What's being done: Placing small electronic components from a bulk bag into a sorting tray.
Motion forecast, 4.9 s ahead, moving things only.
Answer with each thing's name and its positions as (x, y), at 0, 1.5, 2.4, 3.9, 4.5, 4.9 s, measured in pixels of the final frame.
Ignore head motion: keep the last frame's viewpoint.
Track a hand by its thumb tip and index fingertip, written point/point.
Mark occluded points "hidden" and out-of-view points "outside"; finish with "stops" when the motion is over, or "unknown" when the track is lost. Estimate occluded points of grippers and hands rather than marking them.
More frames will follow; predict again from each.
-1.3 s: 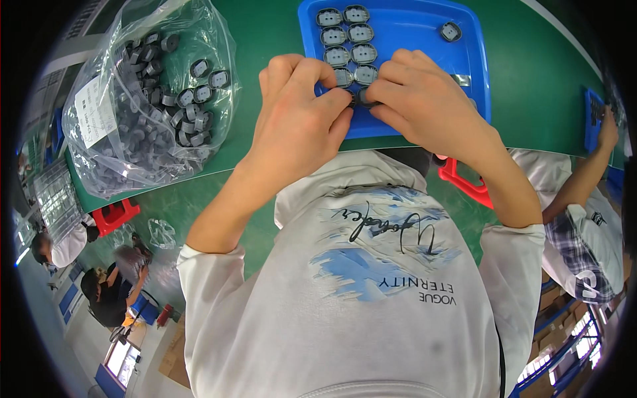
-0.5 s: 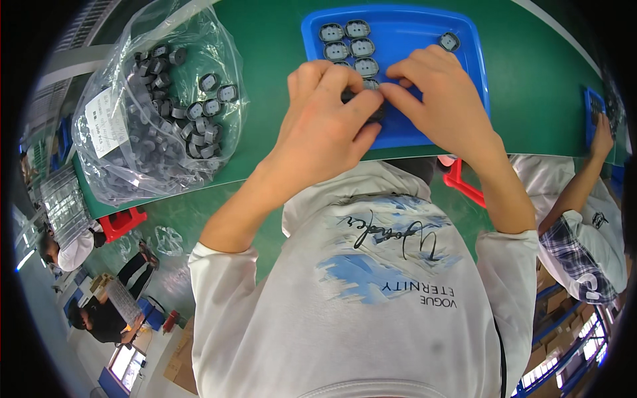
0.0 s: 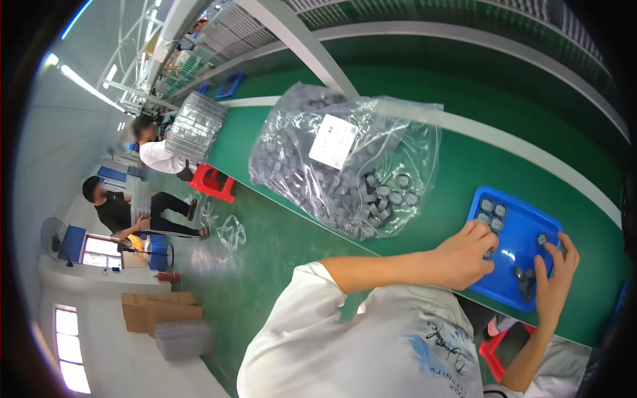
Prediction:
small grey oval component: (542, 240) hidden hidden (508, 209) stops
small grey oval component: hidden hidden (531, 246) (521, 216) stops
left hand: (478, 277)/(482, 268) (510, 230)/(510, 223) (506, 224)/(504, 217) (502, 214)/(508, 207) stops
right hand: (542, 260)/(549, 247) (527, 267)/(534, 260) (532, 254)/(536, 244) (522, 227)/(525, 219) (521, 224)/(522, 217) (526, 258)/(527, 244)

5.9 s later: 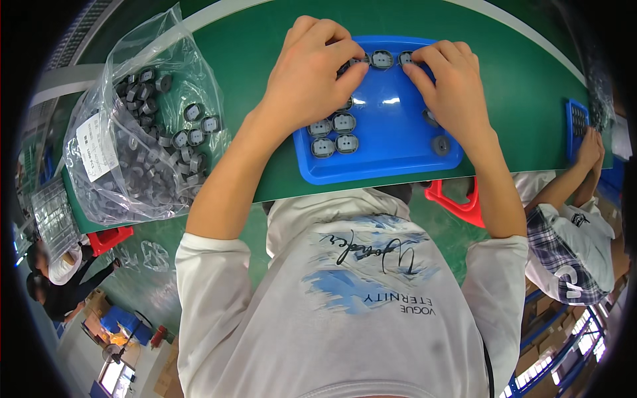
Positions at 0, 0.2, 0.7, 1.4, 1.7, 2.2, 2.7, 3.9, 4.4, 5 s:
small grey oval component: (430, 117) (430, 117) (430, 108) (430, 93) (428, 91) (425, 62) stops
small grey oval component: (441, 145) (441, 145) (441, 145) (441, 145) (441, 145) (441, 145) (441, 145) (382, 91) (378, 89) (362, 88)
left hand: (359, 67)/(357, 58) (360, 68)/(358, 58) (356, 65)/(356, 56) (307, 30)/(303, 27) (305, 30)/(301, 27) (310, 31)/(306, 30) (307, 30)/(301, 28) (219, 122)/(215, 101) (212, 118)/(213, 101) (219, 123)/(218, 105)
right hand: (411, 67)/(417, 57) (406, 67)/(412, 57) (438, 107)/(443, 98) (434, 93)/(427, 77) (436, 96)/(433, 82) (430, 71)/(431, 57) (447, 146)/(459, 130) (392, 102)/(396, 88) (382, 95)/(383, 85) (376, 99)/(368, 90)

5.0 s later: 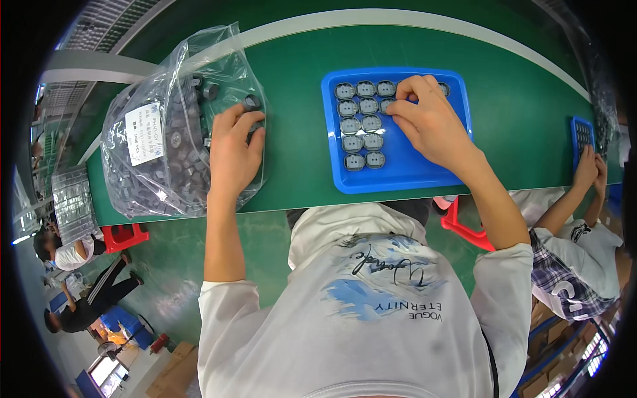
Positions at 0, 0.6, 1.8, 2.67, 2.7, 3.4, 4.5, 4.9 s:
small grey oval component: hidden hidden (306, 131) (301, 122) (303, 120) (395, 104) (407, 98) (407, 98)
small grey oval component: hidden hidden (492, 135) (492, 124) (490, 123) (425, 105) (425, 98) (425, 98)
left hand: (258, 131)/(258, 114) (290, 132)/(284, 106) (303, 140)/(302, 126) (303, 137)/(301, 124) (303, 135)/(300, 123) (385, 119)/(392, 112) (336, 109)/(333, 89) (256, 124)/(240, 114)
right hand: (399, 118)/(393, 109) (378, 134)/(371, 103) (492, 140)/(499, 131) (494, 135)/(494, 124) (492, 133)/(493, 123) (438, 117)/(432, 106) (447, 114)/(445, 96) (427, 132)/(425, 111)

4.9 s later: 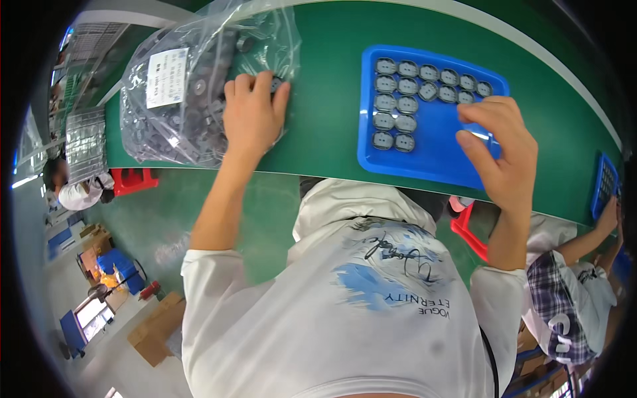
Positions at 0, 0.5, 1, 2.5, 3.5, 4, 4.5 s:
small grey oval component: hidden hidden hidden (537, 148) (526, 146) (488, 110) (482, 108)
handful of grey oval components: (273, 86) (292, 35) (336, 97) (545, 168) (538, 165) (513, 112) (506, 107)
left hand: (286, 88)/(271, 75) (311, 33)/(299, 27) (431, 115)/(422, 95) (415, 102)/(424, 97) (435, 103)/(453, 74) (426, 100)/(441, 66) (295, 84)/(285, 63)
right hand: (463, 135)/(465, 114) (454, 107)/(405, 90) (420, 91)/(377, 74) (537, 153)/(542, 141) (526, 157)/(531, 149) (495, 121)/(493, 116) (488, 118)/(486, 109)

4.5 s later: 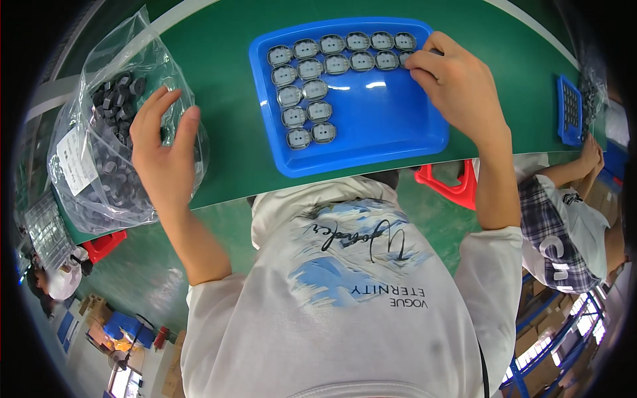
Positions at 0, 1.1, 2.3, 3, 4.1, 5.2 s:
handful of grey oval components: (436, 53) hidden (408, 54) hidden hidden hidden
small grey oval component: hidden (183, 133) (182, 136) (182, 137) (179, 128) (216, 108)
left hand: (193, 110)/(177, 92) (190, 136)/(180, 118) (193, 134)/(184, 119) (196, 131)/(186, 117) (188, 116)/(184, 108) (221, 116)/(210, 107)
right hand: (417, 70)/(412, 60) (419, 77)/(420, 71) (395, 73)/(394, 66) (388, 68)/(391, 63) (411, 69)/(409, 55) (412, 61)/(388, 40)

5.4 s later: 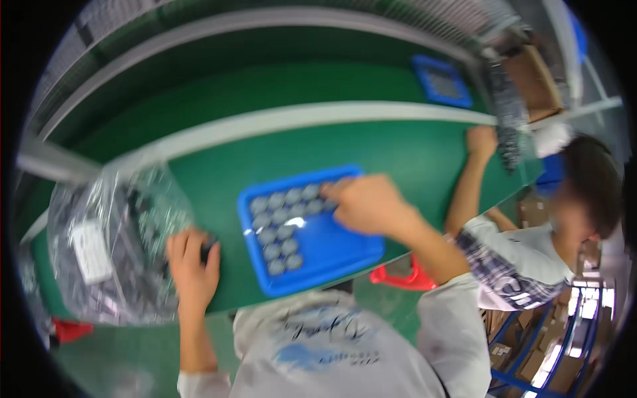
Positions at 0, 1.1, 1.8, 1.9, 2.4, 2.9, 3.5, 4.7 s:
handful of grey oval components: hidden hidden (401, 194) (402, 194) (406, 195) (411, 197) (405, 211) hidden
small grey oval component: (208, 245) (201, 241) (220, 233) (219, 231) (216, 228) (207, 224) (205, 222) (307, 234)
small grey oval component: hidden hidden hidden hidden hidden (400, 185) (383, 200) (375, 209)
left hand: (211, 248)/(204, 241) (204, 248)/(198, 242) (223, 244)/(217, 236) (221, 242)/(216, 235) (223, 241)/(218, 232) (205, 240)/(206, 230) (204, 236)/(204, 227) (302, 246)/(308, 238)
right hand: (343, 209)/(329, 192) (333, 225)/(335, 215) (401, 173)/(395, 160) (405, 170)/(402, 159) (395, 183)/(390, 169) (396, 188)/(404, 175) (390, 209)/(388, 189) (382, 218)/(381, 210)

